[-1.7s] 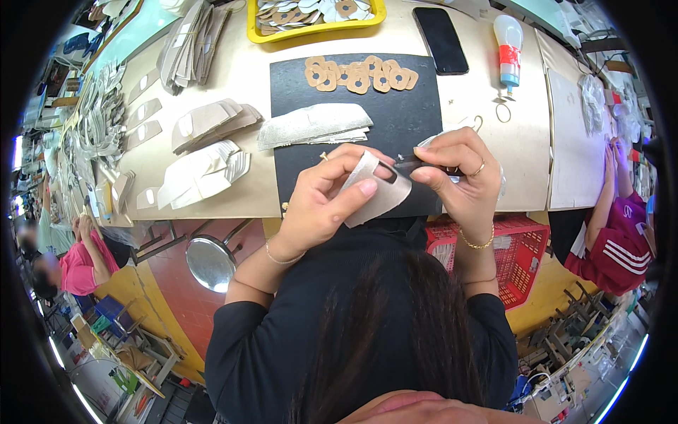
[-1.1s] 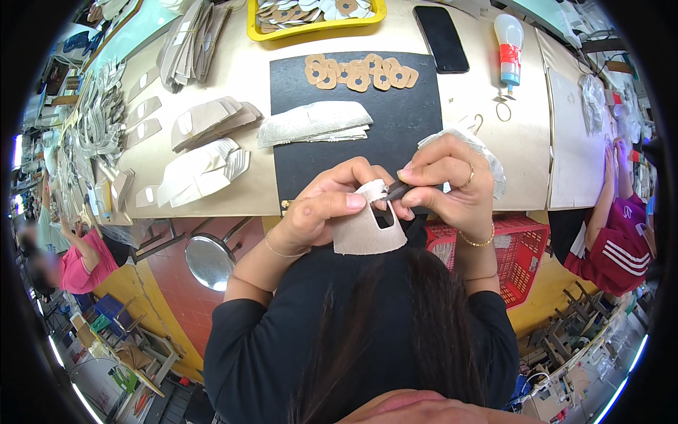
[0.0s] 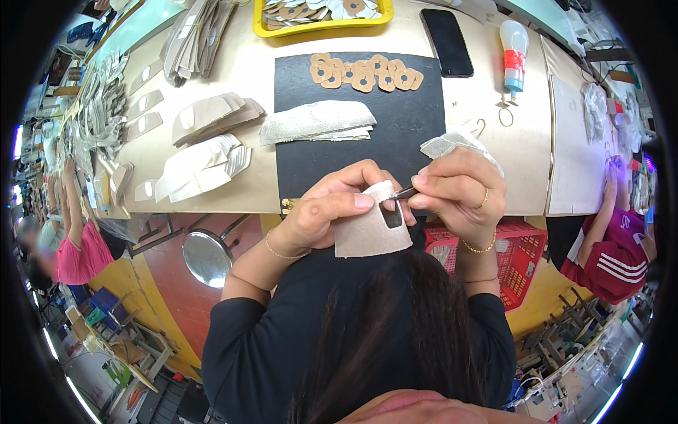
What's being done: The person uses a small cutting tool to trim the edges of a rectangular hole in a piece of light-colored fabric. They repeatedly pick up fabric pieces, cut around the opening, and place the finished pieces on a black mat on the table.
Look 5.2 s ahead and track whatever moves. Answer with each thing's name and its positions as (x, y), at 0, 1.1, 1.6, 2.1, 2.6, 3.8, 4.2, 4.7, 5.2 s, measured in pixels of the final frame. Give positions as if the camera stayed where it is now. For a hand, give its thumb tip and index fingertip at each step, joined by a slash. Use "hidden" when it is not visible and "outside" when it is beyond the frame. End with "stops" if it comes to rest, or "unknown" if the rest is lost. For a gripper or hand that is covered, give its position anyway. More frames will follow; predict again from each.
small black thread snips: (409, 192) (404, 200) (406, 203) (409, 208) (410, 219) (411, 169) (450, 161) (431, 103) (420, 76)
beige fabric piece with rectangular hole: (374, 219) (373, 226) (372, 229) (372, 234) (376, 244) (387, 183) (393, 180) (399, 155) (366, 169)
left hand: (364, 196)/(382, 203) (375, 204)/(386, 205) (383, 203)/(395, 208) (387, 213)/(391, 227) (391, 229)/(394, 238) (381, 180)/(401, 172) (381, 183)/(399, 168) (371, 197)/(369, 170) (358, 185)/(349, 132)
right hand: (402, 205)/(419, 184) (408, 212)/(418, 191) (413, 216)/(419, 194) (419, 219)/(425, 199) (419, 232)/(420, 205) (404, 183)/(422, 167) (440, 168)/(458, 156) (426, 153)/(416, 116) (403, 85)/(418, 72)

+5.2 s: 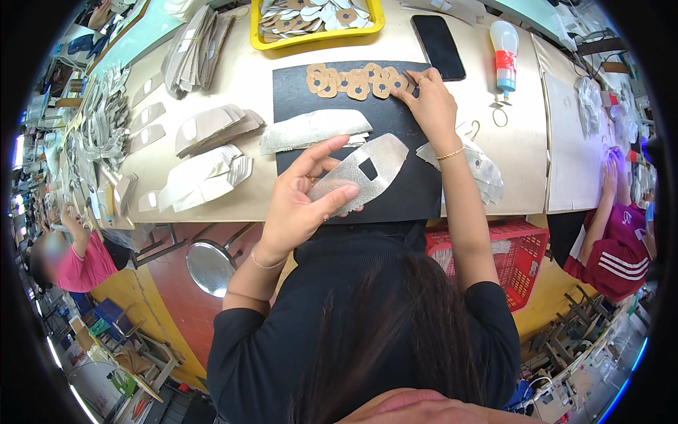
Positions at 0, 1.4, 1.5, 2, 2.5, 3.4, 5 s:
small black thread snips: (413, 82) (408, 91) (405, 92) (421, 106) (414, 157) (424, 158) hidden
beige fabric piece with rectangular hole: (362, 174) (371, 191) (370, 192) (382, 222) (379, 224) (379, 168) (387, 173)
small brown patch with keyhole: (397, 84) (400, 99) (398, 99) (401, 128) (378, 168) (378, 168) hidden
left hand: (355, 190)/(345, 139) (360, 200)/(364, 170) (360, 201)/(364, 171) (373, 233)/(384, 206) (372, 231)/(384, 216) (366, 171)/(365, 156) (371, 190)/(381, 174)
right hand: (398, 92)/(412, 78) (401, 99)/(404, 93) (400, 103)/(403, 96) (402, 118)/(405, 119) (392, 170)/(394, 156) (404, 163)/(409, 158) (404, 168)/(408, 162)

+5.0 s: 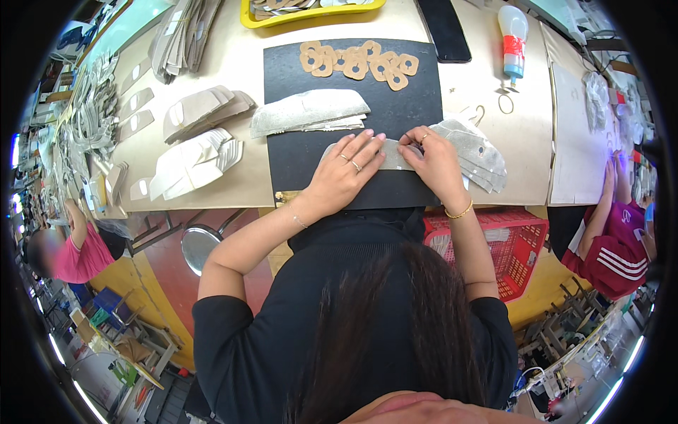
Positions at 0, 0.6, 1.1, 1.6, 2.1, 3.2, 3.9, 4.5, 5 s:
small black thread snips: hidden hidden (514, 168) (434, 113) hidden (408, 152) stops
beige fabric piece with rectangular hole: (386, 155) (400, 157) (467, 127) stops
beige fabric piece with rectangular hole: (310, 107) (310, 107) (314, 100) (359, 134) (376, 141) (355, 152) (358, 156) stops
left hand: (367, 170)/(378, 154) (375, 186)/(379, 142) (304, 111)/(292, 88) (340, 148)/(333, 122) (350, 142)/(360, 119) (347, 162)/(366, 151) (354, 168)/(376, 153) (355, 169)/(373, 159) (357, 166)/(364, 169)
right hand: (403, 148)/(408, 142) (412, 151)/(415, 142) (504, 153)/(507, 153) (409, 118)/(410, 87) (407, 197)/(414, 187) (385, 160)/(403, 139) (385, 160)/(404, 143) (391, 160)/(411, 146) (392, 160)/(409, 145)

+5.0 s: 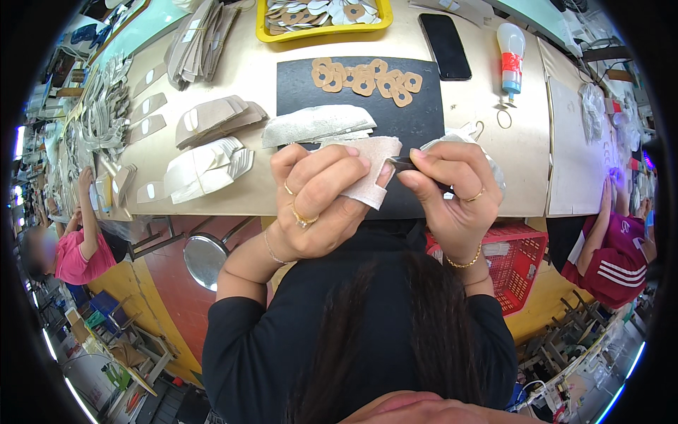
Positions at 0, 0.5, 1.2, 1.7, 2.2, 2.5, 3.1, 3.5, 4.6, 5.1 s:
small black thread snips: (413, 165) (413, 165) (412, 181) (411, 190) (408, 194) (407, 195) (408, 196) (408, 196) (411, 196) (403, 204)
beige fabric piece with rectangular hole: (373, 170) (373, 169) (374, 178) (374, 185) (375, 189) (377, 190) (379, 193) (379, 196) (383, 208) (387, 224)
left hand: (366, 178)/(373, 180) (365, 179)/(360, 192) (357, 195)/(368, 190) (360, 201)/(374, 195) (358, 205)/(372, 204) (359, 206)/(371, 206) (358, 209)/(368, 210) (359, 209)/(372, 211) (367, 219)/(379, 215) (373, 227)/(377, 217)
right hand: (399, 172)/(415, 157) (401, 173)/(416, 161) (404, 191)/(416, 169) (404, 198)/(416, 180) (402, 204)/(415, 184) (401, 209)/(413, 186) (401, 205)/(414, 185) (401, 205)/(415, 185) (405, 207)/(414, 184) (399, 222)/(403, 188)

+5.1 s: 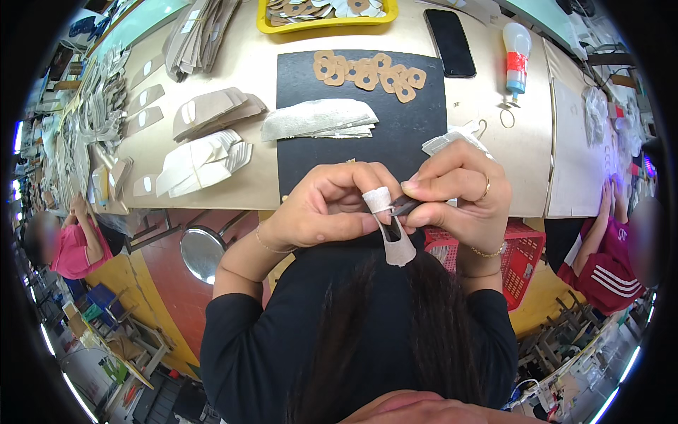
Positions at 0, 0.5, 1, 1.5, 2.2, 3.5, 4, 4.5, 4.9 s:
small black thread snips: (407, 205) (408, 210) (414, 210) (416, 213) (418, 214) (416, 220) (418, 222) (439, 197) (417, 181)
beige fabric piece with rectangular hole: (390, 225) (397, 232) (399, 234) (397, 238) (393, 240) (383, 248) (381, 250) (382, 189) (379, 184)
left hand: (375, 227)/(379, 218) (383, 238)/(388, 223) (382, 241)/(394, 224) (379, 246)/(403, 219) (379, 245)/(403, 219) (380, 244)/(401, 226) (378, 246)/(398, 230) (367, 201)/(379, 179) (363, 191)/(371, 173)
right hand: (401, 222)/(407, 189) (401, 223)/(412, 196) (406, 223)/(420, 198) (410, 228)/(426, 201) (412, 231)/(430, 202) (410, 230)/(425, 208) (410, 239)/(426, 210) (421, 209)/(436, 178) (408, 195)/(422, 171)

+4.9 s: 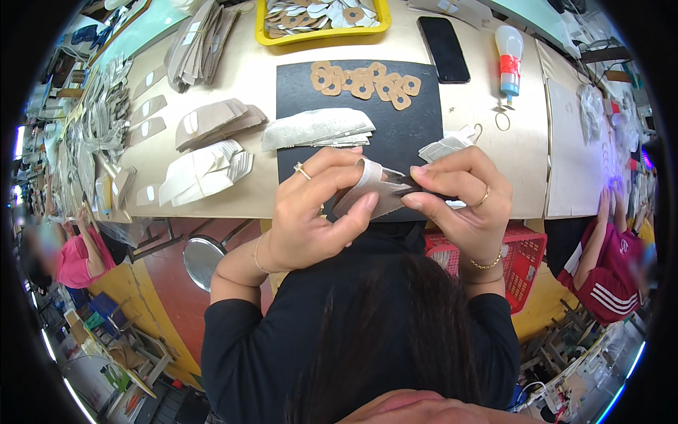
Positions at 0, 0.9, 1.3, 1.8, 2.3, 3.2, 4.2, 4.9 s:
small black thread snips: (411, 184) (409, 185) (408, 188) (406, 187) (403, 186) (419, 100) (395, 154) (425, 166)
beige fabric piece with rectangular hole: (375, 189) (379, 187) (379, 189) (379, 191) (378, 190) (352, 178) (377, 225) (379, 176)
small brown patch with keyhole: (400, 101) (400, 101) (400, 101) (400, 101) (400, 101) (400, 101) (376, 174) (377, 175)
left hand: (360, 196)/(367, 179) (376, 200)/(374, 187) (377, 201)/(372, 191) (376, 199)/(373, 190) (376, 201)/(374, 192) (357, 186)/(359, 156) (362, 227)/(374, 209) (366, 177)/(362, 163)
right hand: (404, 198)/(416, 174) (400, 195)/(414, 178) (400, 195)/(415, 179) (400, 194)/(412, 179) (400, 192)/(411, 179) (405, 103)/(417, 91) (380, 166)/(381, 152) (405, 172)/(407, 160)

